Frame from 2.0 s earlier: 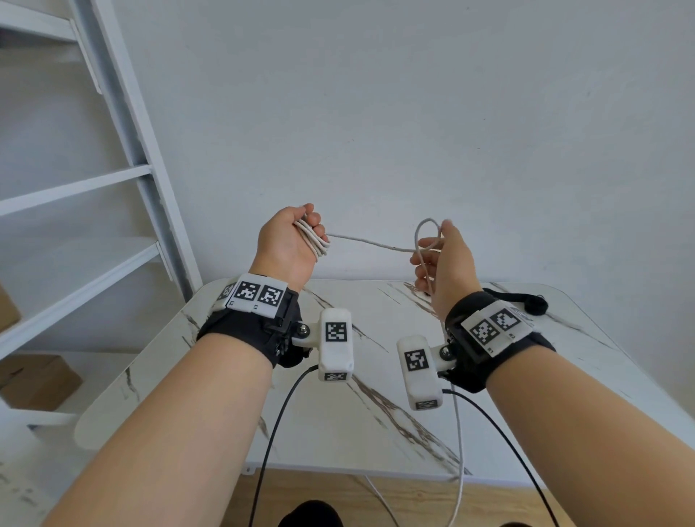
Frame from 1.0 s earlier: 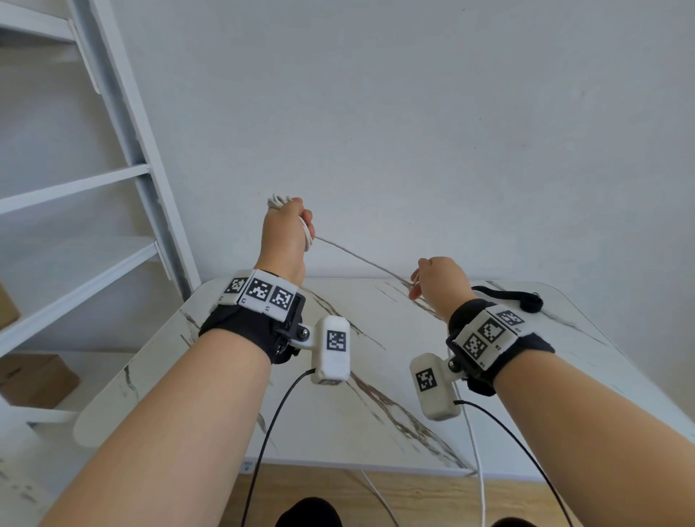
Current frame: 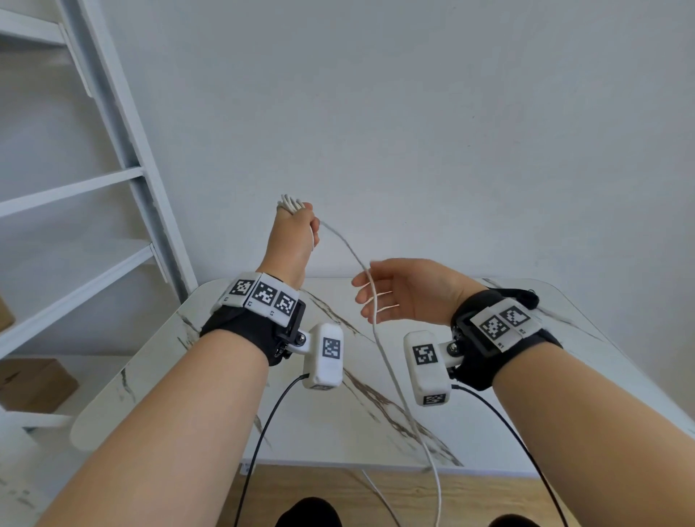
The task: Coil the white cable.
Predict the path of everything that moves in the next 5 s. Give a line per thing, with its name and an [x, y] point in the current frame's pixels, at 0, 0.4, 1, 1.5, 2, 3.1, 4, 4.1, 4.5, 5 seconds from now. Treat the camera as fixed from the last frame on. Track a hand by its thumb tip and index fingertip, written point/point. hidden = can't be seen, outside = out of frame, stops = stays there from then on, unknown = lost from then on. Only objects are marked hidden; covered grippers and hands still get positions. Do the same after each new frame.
white cable: [295, 206] [314, 234] [340, 239] [336, 234] [309, 222] [348, 264] [356, 265] [351, 257] [328, 233] [326, 243]
left hand: [304, 219]/[310, 209] [317, 218]/[327, 216] [345, 228]/[360, 229] [338, 213]/[348, 213] [317, 211]/[315, 216] [356, 231]/[367, 265] [356, 230]/[367, 258] [348, 223]/[361, 248] [312, 200]/[333, 216] [326, 219]/[327, 220]
right hand: [369, 274]/[355, 286] [393, 264]/[383, 276] [395, 257]/[391, 270] [355, 288]/[352, 299] [343, 307]/[343, 313] [379, 220]/[376, 231] [393, 264]/[386, 257] [396, 270]/[387, 267] [391, 292]/[388, 300] [365, 319]/[347, 322]

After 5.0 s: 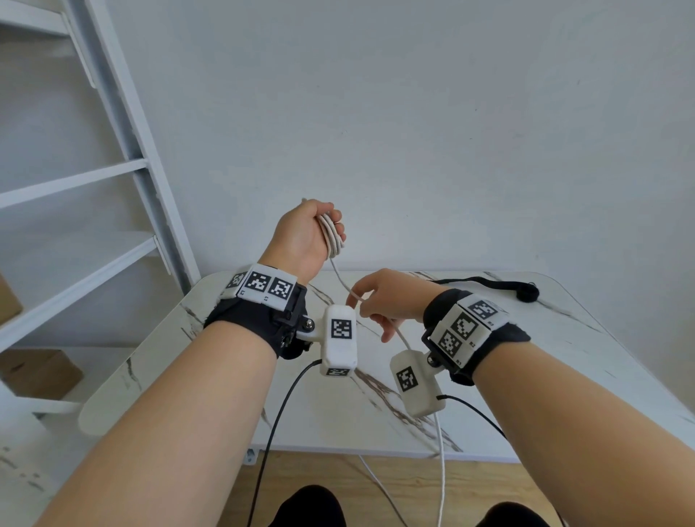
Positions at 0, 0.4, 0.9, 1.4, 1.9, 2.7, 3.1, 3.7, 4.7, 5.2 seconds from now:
white cable: [329, 234] [312, 213] [323, 227] [354, 261] [362, 275] [329, 235] [326, 237] [309, 223] [360, 274] [358, 264]
left hand: [329, 211]/[330, 211] [331, 227]/[329, 226] [340, 229]/[339, 239] [358, 224]/[369, 277] [371, 252]/[382, 287] [320, 207]/[341, 225] [320, 210]/[334, 218] [324, 226]/[322, 227] [374, 231]/[381, 282] [356, 224]/[367, 260]
right hand: [367, 310]/[349, 312] [365, 296]/[350, 302] [378, 257]/[368, 264] [394, 220]/[397, 222] [402, 226]/[407, 232] [394, 277]/[387, 287] [372, 292]/[368, 307] [353, 283]/[362, 289] [386, 227]/[389, 228] [392, 237]/[385, 240]

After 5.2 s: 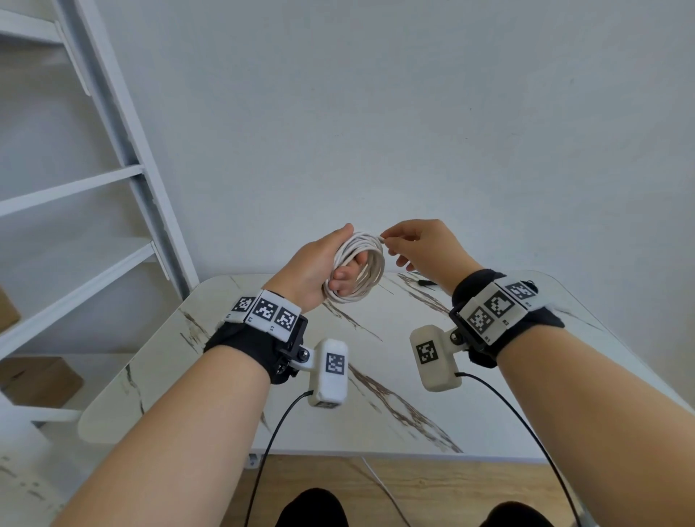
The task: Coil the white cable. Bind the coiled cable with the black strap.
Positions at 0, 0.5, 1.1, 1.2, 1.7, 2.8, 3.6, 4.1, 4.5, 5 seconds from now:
white cable: [355, 266] [352, 256] [357, 256] [359, 257] [367, 263] [378, 283] [413, 277] [408, 279] [406, 278] [388, 279]
black strap: [428, 284] [428, 284] [428, 284] [428, 284] [428, 284] [428, 284] [428, 284] [444, 274] [442, 276] [426, 260]
left hand: [351, 226]/[363, 262] [335, 217]/[354, 244] [340, 219]/[359, 245] [340, 220]/[357, 246] [340, 224]/[361, 250] [373, 253]/[373, 272] [401, 248]/[401, 265] [397, 254]/[399, 268] [395, 254]/[397, 268] [375, 255]/[378, 269]
right hand: [388, 238]/[381, 241] [392, 257]/[369, 252] [372, 254]/[377, 251] [374, 254]/[380, 250] [379, 254]/[387, 249] [389, 271]/[391, 257] [478, 265]/[468, 264] [457, 280]/[457, 291] [456, 294]/[454, 292] [435, 270]/[437, 279]

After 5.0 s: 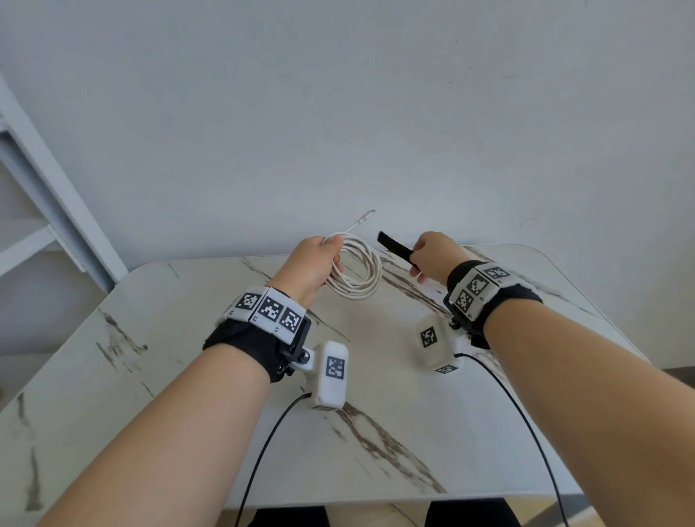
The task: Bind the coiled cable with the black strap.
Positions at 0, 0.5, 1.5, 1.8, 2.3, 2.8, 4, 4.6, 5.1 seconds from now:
white cable: [354, 266] [324, 273] [311, 266] [319, 265] [332, 269] [329, 269] [357, 291] [357, 301] [349, 314]
left hand: [339, 236]/[341, 255] [301, 240]/[307, 263] [298, 228]/[306, 253] [305, 225]/[310, 248] [323, 227]/[326, 242] [323, 231]/[323, 250] [370, 262]/[360, 267] [362, 264]/[363, 280] [361, 276]/[356, 291]
right hand: [411, 251]/[413, 261] [378, 242]/[380, 244] [334, 254]/[336, 289] [334, 271]/[329, 300] [339, 273]/[334, 266] [340, 277]/[334, 271] [369, 256]/[366, 264] [370, 212]/[367, 218] [360, 206]/[353, 211]

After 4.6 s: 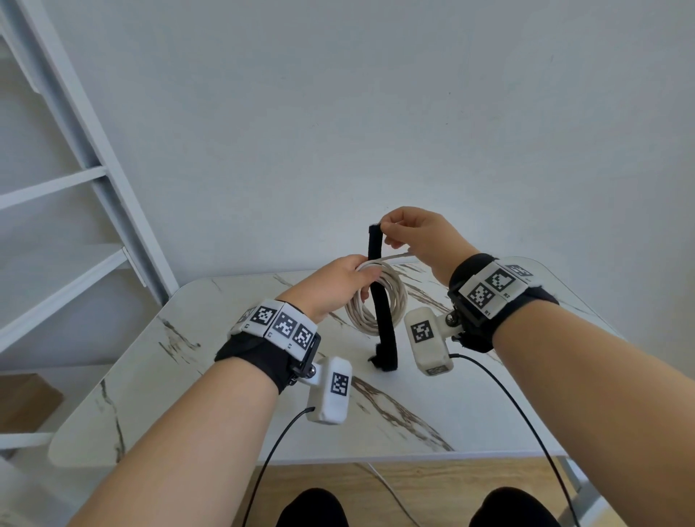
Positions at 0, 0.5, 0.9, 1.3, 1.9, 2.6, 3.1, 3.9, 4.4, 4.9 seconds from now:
white cable: [376, 297] [370, 307] [352, 289] [341, 284] [356, 306] [360, 292] [364, 292] [359, 279] stops
black strap: [380, 299] [373, 298] [352, 282] [343, 277] [364, 274] [372, 265] [371, 262] [356, 250] [358, 250] [363, 251]
left hand: [379, 266]/[381, 279] [378, 276]/[374, 289] [347, 255]/[342, 271] [333, 250]/[330, 265] [361, 269]/[352, 285] [367, 268]/[364, 270] [365, 265]/[370, 265] [351, 253]/[350, 266] [353, 248]/[355, 259] [357, 245]/[360, 243]
right hand: [384, 226]/[382, 230] [376, 220]/[371, 224] [389, 246]/[393, 247] [363, 313]/[375, 313] [374, 241]/[368, 247] [375, 265]/[389, 274] [395, 271]/[393, 272] [386, 273]/[373, 266] [369, 284]/[360, 271] [368, 286]/[373, 259]

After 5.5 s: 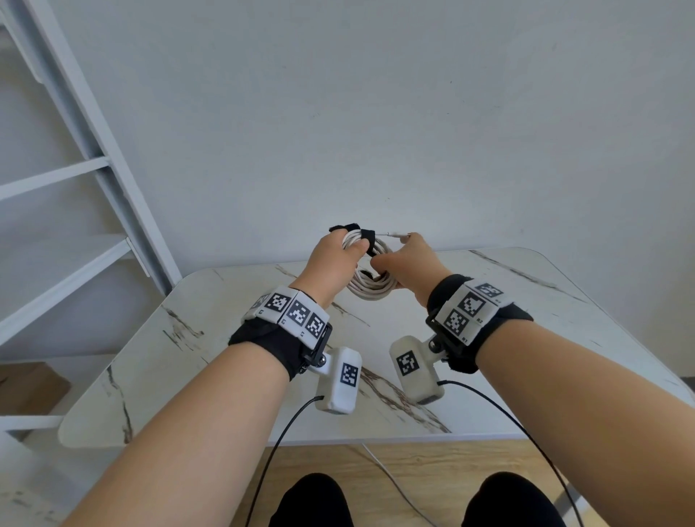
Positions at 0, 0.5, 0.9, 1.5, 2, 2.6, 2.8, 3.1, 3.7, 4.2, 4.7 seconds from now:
white cable: [369, 266] [358, 258] [358, 266] [343, 268] [368, 272] [373, 263] [377, 259] [375, 263] [370, 266] [355, 259] [355, 262]
black strap: [367, 238] [355, 230] [363, 240] [350, 246] [378, 248] [387, 238] [386, 233] [383, 235] [376, 240] [359, 235] [361, 240]
left hand: [363, 235]/[363, 232] [351, 229]/[353, 225] [356, 238]/[356, 240] [342, 241]/[340, 243] [368, 243]/[373, 237] [373, 236]/[379, 224] [371, 234]/[380, 224] [369, 234]/[378, 227] [364, 237]/[374, 234] [344, 227]/[351, 226] [349, 231]/[355, 231]
right hand: [376, 265]/[396, 244] [373, 257]/[378, 254] [371, 256]/[373, 263] [381, 244]/[377, 247] [396, 249]/[393, 249] [401, 270]/[395, 268] [385, 277]/[386, 278] [375, 286]/[374, 288] [369, 285]/[359, 287] [395, 245]/[383, 243] [375, 258]/[380, 250]

